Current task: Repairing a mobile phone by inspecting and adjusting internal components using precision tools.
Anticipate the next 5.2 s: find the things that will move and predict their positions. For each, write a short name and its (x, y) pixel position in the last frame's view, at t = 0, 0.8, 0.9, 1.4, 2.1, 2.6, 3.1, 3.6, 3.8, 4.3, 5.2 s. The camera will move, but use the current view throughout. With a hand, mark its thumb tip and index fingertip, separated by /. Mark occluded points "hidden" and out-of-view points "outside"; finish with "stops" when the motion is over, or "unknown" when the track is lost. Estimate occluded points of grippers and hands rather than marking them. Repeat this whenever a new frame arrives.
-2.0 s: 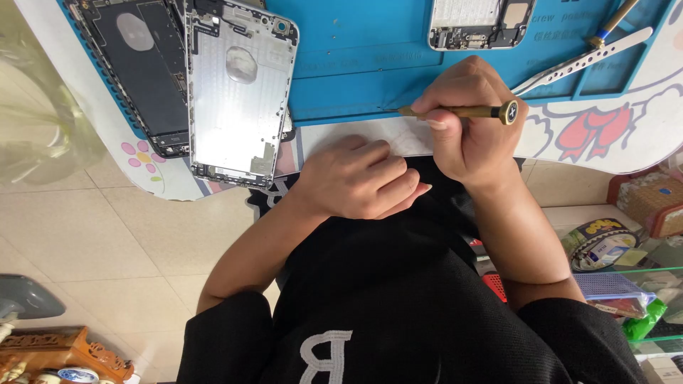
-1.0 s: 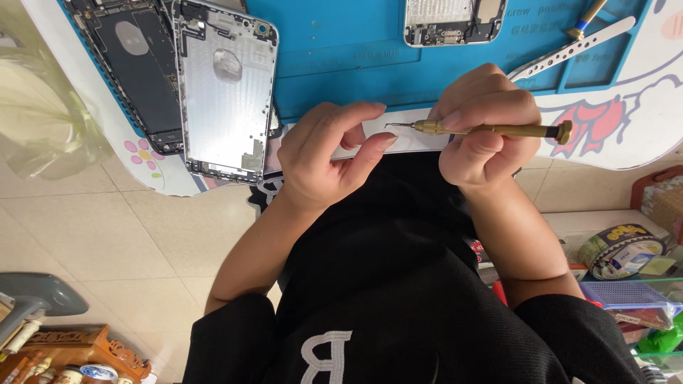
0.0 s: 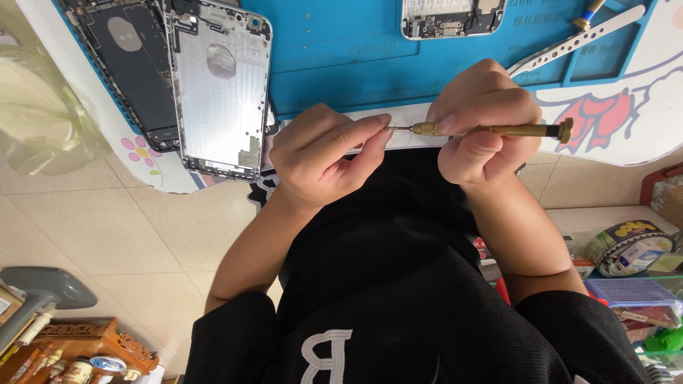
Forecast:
gold precision screwdriver with black band: (486, 130) (484, 128) (487, 126) (486, 118) (493, 111) (488, 113) (485, 112) (519, 104) (620, 12) outside outside
tiny screw: (387, 128) (393, 127) (393, 127) (392, 128) (397, 130) (393, 132) (392, 131) (409, 127) hidden hidden hidden
left hand: (383, 124)/(380, 117) (382, 122)/(383, 116) (384, 123)/(384, 116) (389, 126)/(385, 116) (399, 132)/(392, 114) (390, 128)/(383, 123) (390, 126)/(383, 122) (396, 130)/(391, 112) (416, 66)/(430, 47) outside (414, 5)/outside
right hand: (482, 149)/(459, 118) (484, 144)/(457, 116) (481, 143)/(458, 116) (484, 135)/(455, 112) (494, 125)/(464, 104) (485, 127)/(456, 106) (480, 125)/(455, 104) (538, 123)/(493, 97) outside/(622, 30) outside (569, 9)/(560, 6)

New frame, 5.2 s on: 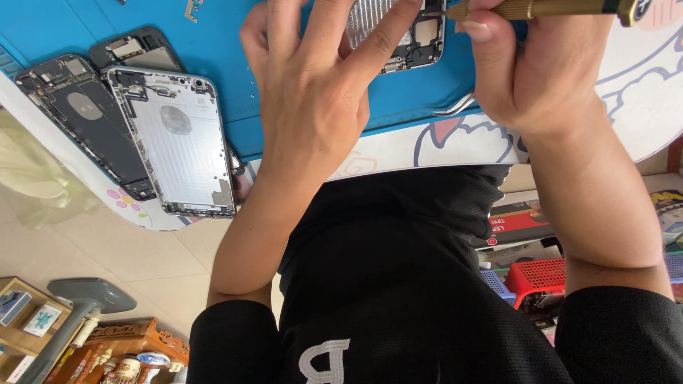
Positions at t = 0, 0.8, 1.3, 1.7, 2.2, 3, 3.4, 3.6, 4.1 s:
gold precision screwdriver with black band: (534, 9) (518, 23) (515, 26) (519, 17) (518, 16) (518, 19) (517, 19) (517, 19) (525, 21)
left hand: (338, 49)/(411, 3) (340, 47)/(414, 1) (346, 49)/(411, 2) (346, 47)/(406, 10) (343, 47)/(405, 17) (342, 51)/(404, 15) (345, 55)/(404, 19) stops
right hand: (503, 30)/(494, 27) (479, 46)/(481, 31) (477, 49)/(480, 35) (480, 48)/(481, 34) (481, 50)/(485, 33) (484, 47)/(478, 36) (483, 48)/(481, 37) (480, 45)/(480, 37) (485, 51)/(485, 30)

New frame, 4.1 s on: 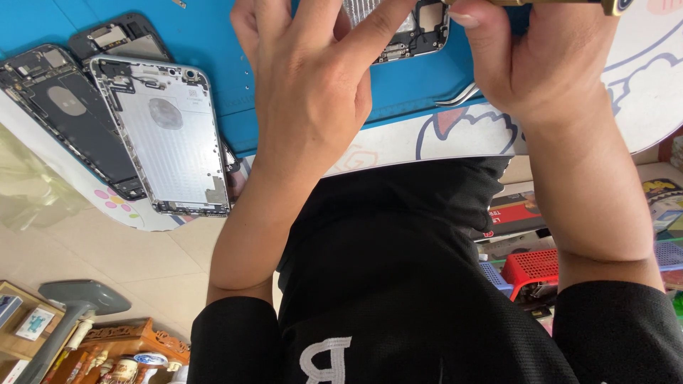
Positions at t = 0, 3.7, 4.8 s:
gold precision screwdriver with black band: (534, 1) hidden (367, 122)
left hand: (348, 42)/(409, 3) (329, 58)/(352, 41) (337, 201)/(317, 196)

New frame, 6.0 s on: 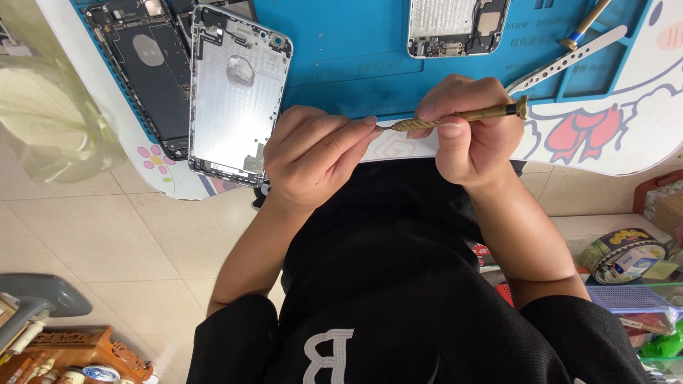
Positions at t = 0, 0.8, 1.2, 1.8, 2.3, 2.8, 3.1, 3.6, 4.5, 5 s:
gold precision screwdriver with black band: (457, 117) (454, 116) (597, 67) outside outside outside outside outside outside outside
tiny screw: (378, 128) (372, 128) (426, 75) outside outside (501, 15) (496, 20) (496, 21) (492, 22) (491, 24)
left hand: (375, 124)/(368, 119) (384, 132)/(368, 113) (426, 96)/(430, 51) (450, 31)/outside (472, 20)/outside (487, 29)/(495, 4) (484, 31)/(491, 10) (484, 29)/(491, 11) (492, 25)/(488, 12) (493, 29)/(488, 15)
right hand: (445, 123)/(443, 106) (444, 121)/(442, 104) (627, 53)/(577, 59) outside outside outside outside (599, 4)/(563, 2) (586, 6)/(554, 6) (581, 12)/(549, 10)

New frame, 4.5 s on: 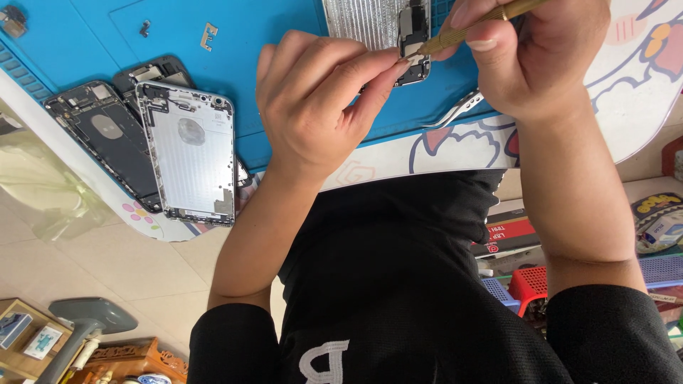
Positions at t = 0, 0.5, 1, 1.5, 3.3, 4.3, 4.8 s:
gold precision screwdriver with black band: (491, 18) (484, 19) (470, 10) (457, 2) hidden hidden hidden
left hand: (404, 62)/(389, 57) (406, 65)/(389, 60) (396, 71)/(399, 28) (392, 69)/(405, 35) (381, 83)/(388, 54) (381, 93)/(391, 67) (382, 90)/(393, 67)
right hand: (489, 35)/(470, 26) (488, 40)/(468, 29) outside/(508, 10) (506, 3)/(486, 18) unknown

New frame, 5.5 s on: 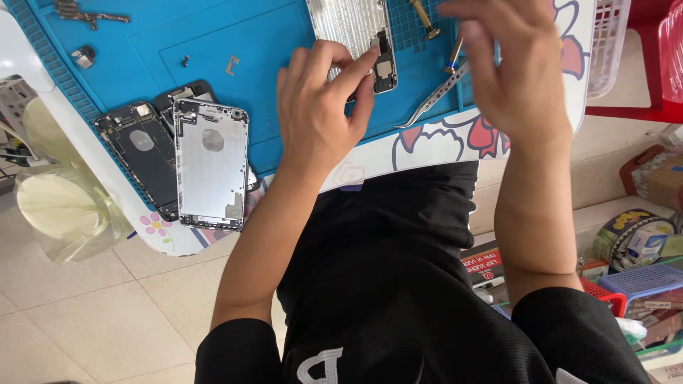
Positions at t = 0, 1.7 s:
gold screwdriver with blue ring: (458, 45) outside
left hand: (370, 78)/(379, 51) (370, 67)/(376, 26)
right hand: (466, 33)/(459, 23) outside

